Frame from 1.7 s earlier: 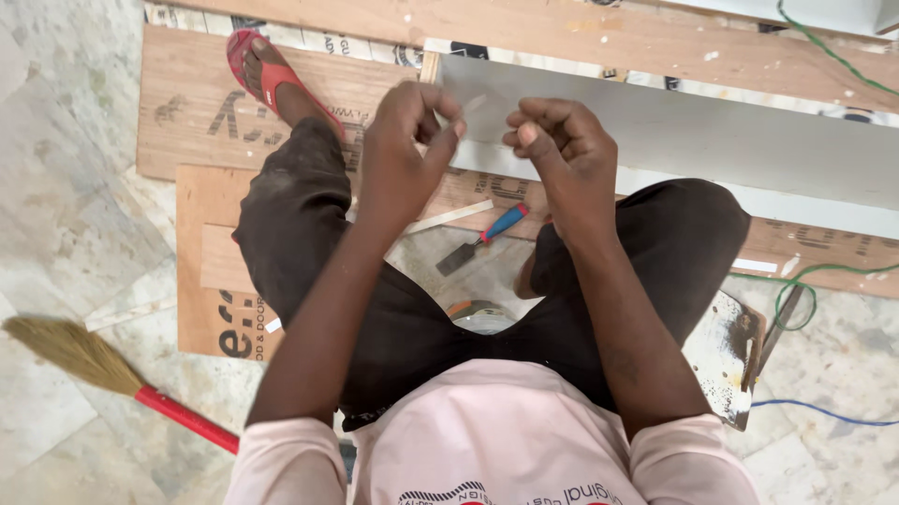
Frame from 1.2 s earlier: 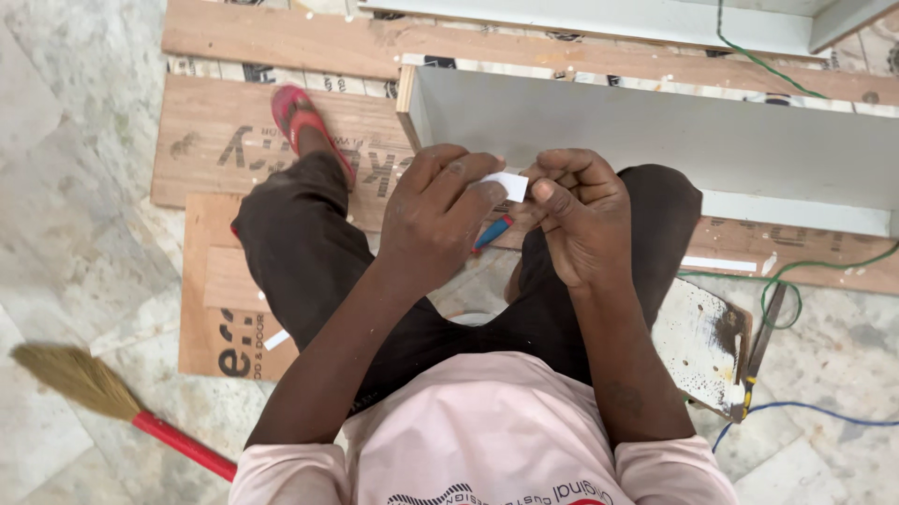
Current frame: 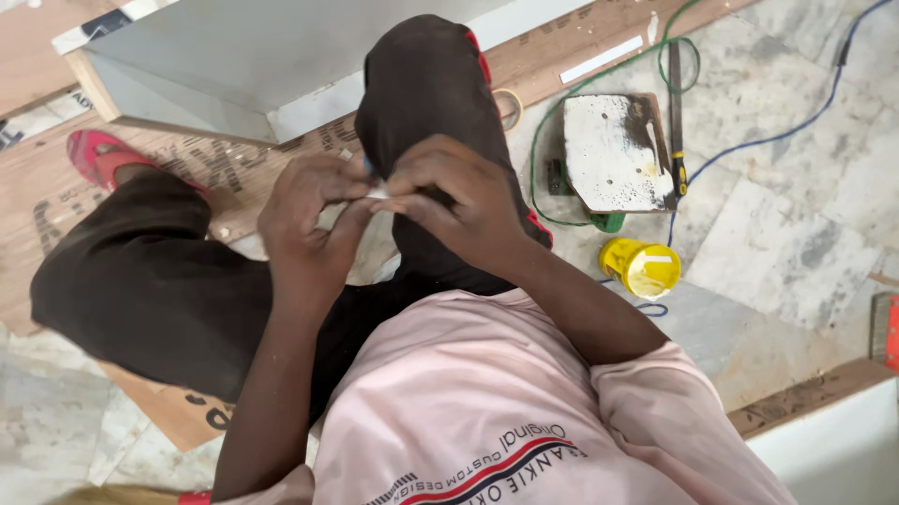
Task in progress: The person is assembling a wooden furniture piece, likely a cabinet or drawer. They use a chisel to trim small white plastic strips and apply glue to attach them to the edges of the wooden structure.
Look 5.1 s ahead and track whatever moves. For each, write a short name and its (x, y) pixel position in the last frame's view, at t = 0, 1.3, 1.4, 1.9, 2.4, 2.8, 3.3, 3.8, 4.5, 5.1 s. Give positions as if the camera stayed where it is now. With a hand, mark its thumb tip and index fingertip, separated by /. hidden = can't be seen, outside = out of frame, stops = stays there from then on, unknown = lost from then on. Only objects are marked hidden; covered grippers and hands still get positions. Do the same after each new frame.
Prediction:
small white plastic strip: (378, 195) (168, 162) (189, 177) (106, 155) (1, 121) (29, 117) (46, 112) (64, 113) (38, 47) outside
chisel with blue and red handle: (344, 191) (344, 191) (344, 191) (342, 169) (340, 128) (294, 197) (287, 193) (288, 195) (278, 164) (239, 136)
left hand: (385, 193)/(365, 186) (141, 180)/(145, 131) (150, 189)/(164, 144) (67, 170)/(81, 121) outside (10, 141)/outside (33, 138)/outside (45, 136)/(14, 70) (108, 135)/(22, 22) (68, 45)/outside
right hand: (391, 206)/(403, 191) (303, 89)/(305, 102) (288, 91)/(293, 103) (346, 204)/(346, 194) (372, 150)/(361, 135) (331, 213)/(315, 191) (325, 210)/(315, 190) (323, 210)/(313, 190) (315, 179)/(299, 158) (271, 142)/(259, 124)

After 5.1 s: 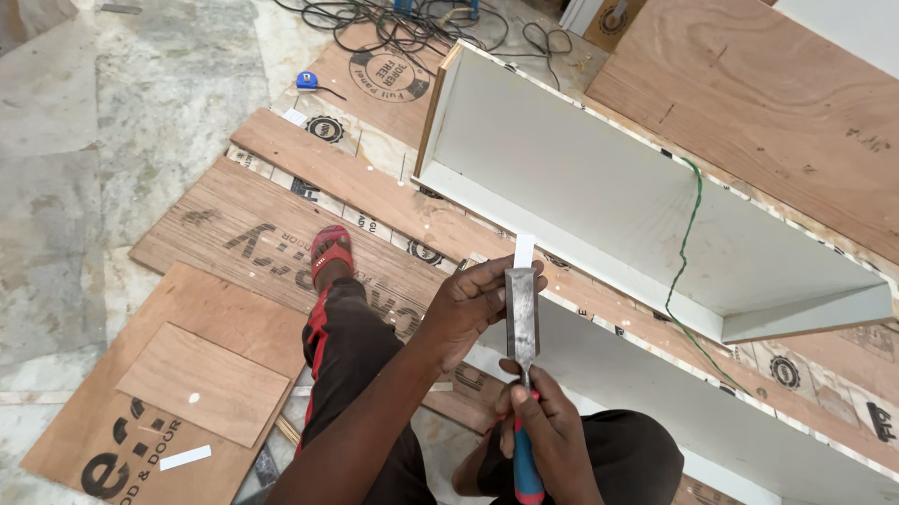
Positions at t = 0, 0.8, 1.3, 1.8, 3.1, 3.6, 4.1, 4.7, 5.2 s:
small white plastic strip: (524, 255) (529, 250) (529, 250) (520, 261) (518, 256) (517, 257) (517, 257) (523, 247) (505, 255)
chisel with blue and red handle: (525, 376) (531, 369) (535, 368) (538, 360) (534, 362) (538, 358) (538, 355) (525, 361) (525, 364)
left hand: (510, 290)/(527, 260) (509, 292)/(525, 265) (507, 288)/(523, 263) (502, 287)/(520, 262) (501, 283)/(519, 258) (498, 280)/(517, 255) (497, 282)/(515, 258) (500, 284)/(515, 260) (488, 279)/(504, 254)
right hand: (520, 386)/(504, 364) (524, 381)/(508, 357) (526, 381)/(510, 357) (526, 379)/(515, 352) (524, 379)/(510, 356) (526, 373)/(512, 352) (524, 372)/(513, 348) (516, 368)/(502, 344) (517, 372)/(504, 349)

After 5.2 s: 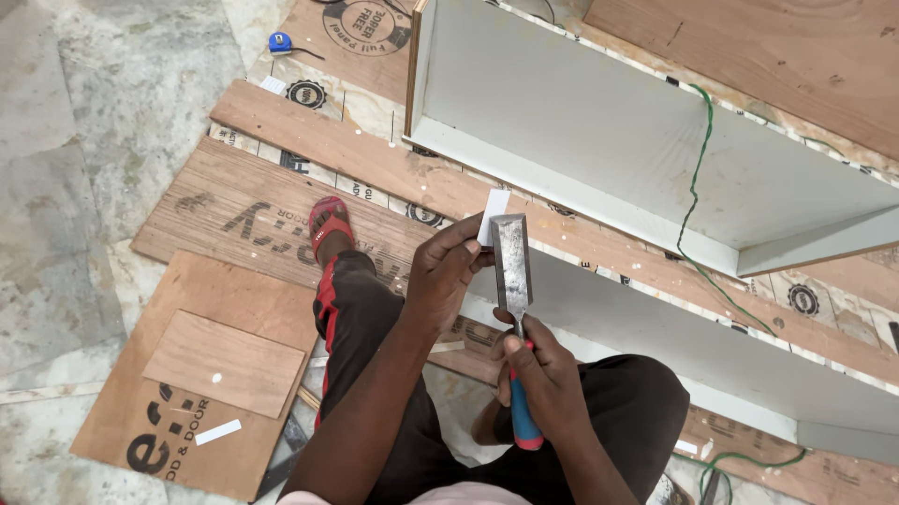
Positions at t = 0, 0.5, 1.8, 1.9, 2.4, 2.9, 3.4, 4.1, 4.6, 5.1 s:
small white plastic strip: (492, 216) (478, 212) (452, 241) stops
chisel with blue and red handle: (518, 327) (519, 329) (493, 321) (493, 320) (488, 317) (484, 318) (483, 317) (483, 318) (482, 318) (489, 317)
left hand: (475, 242)/(490, 215) (470, 239)/(478, 205) (449, 261)/(448, 258) (449, 260)/(448, 257) (451, 263)/(450, 258) (455, 262)/(461, 269) (456, 262)/(462, 271) (456, 263)/(463, 271) (458, 265)/(467, 271) (443, 226)/(442, 229)
right hand: (511, 335)/(497, 313) (509, 340)/(503, 316) (472, 305)/(472, 264) (472, 299)/(470, 264) (471, 289)/(471, 262) stops

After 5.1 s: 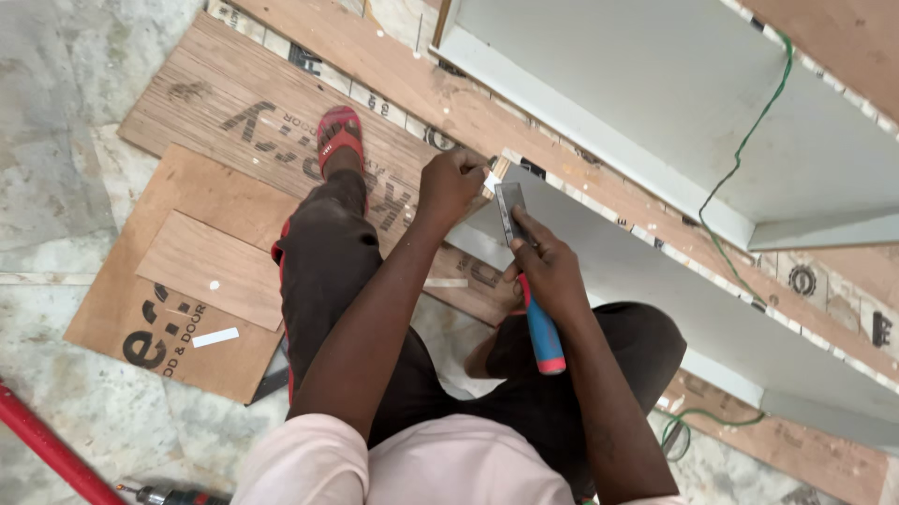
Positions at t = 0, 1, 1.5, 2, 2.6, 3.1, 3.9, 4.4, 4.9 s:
left hand: (486, 168)/(484, 171) (490, 185)/(490, 178) (493, 186)/(490, 177) (491, 189)/(491, 177) (491, 188)/(491, 178) (492, 189)/(492, 177) (490, 190)/(481, 179) (492, 198)/(486, 176) (492, 201)/(491, 167)
right hand: (516, 240)/(517, 208) (515, 238)/(519, 208) (515, 237)/(520, 206) (517, 238)/(521, 207) (517, 238)/(520, 208) (515, 238)/(518, 207) (536, 231)/(544, 197) (518, 242)/(518, 211) (512, 238)/(514, 206)

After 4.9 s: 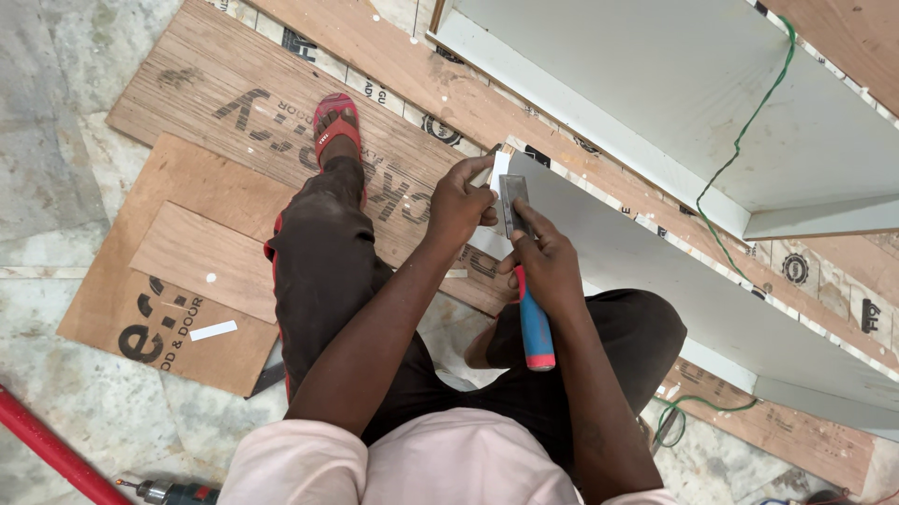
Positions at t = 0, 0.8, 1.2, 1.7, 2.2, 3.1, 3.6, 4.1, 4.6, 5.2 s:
small white plastic strip: (499, 173) (498, 174) (499, 183) (474, 142) (490, 151) (530, 163) (565, 189) (564, 181) (571, 190) (580, 196)
chisel with blue and red handle: (524, 269) (521, 259) (525, 251) (458, 320) (448, 329) (464, 305) stops
left hand: (494, 193)/(493, 159) (496, 199)/(492, 165) (496, 202)/(492, 171) (455, 140)/(461, 161) (491, 152)/(495, 135) (516, 161)/(539, 147) (552, 191)/(559, 159) (547, 178)/(550, 167) (559, 191)/(556, 183) (570, 201)/(565, 189)
right hand: (515, 232)/(516, 199) (513, 225)/(513, 194) (518, 215)/(519, 180) (447, 313)/(455, 311) (427, 318)/(432, 313) (586, 189)/(582, 190) (609, 174)/(594, 180) (606, 188)/(602, 168) (614, 195)/(601, 186) (609, 194)/(606, 193)

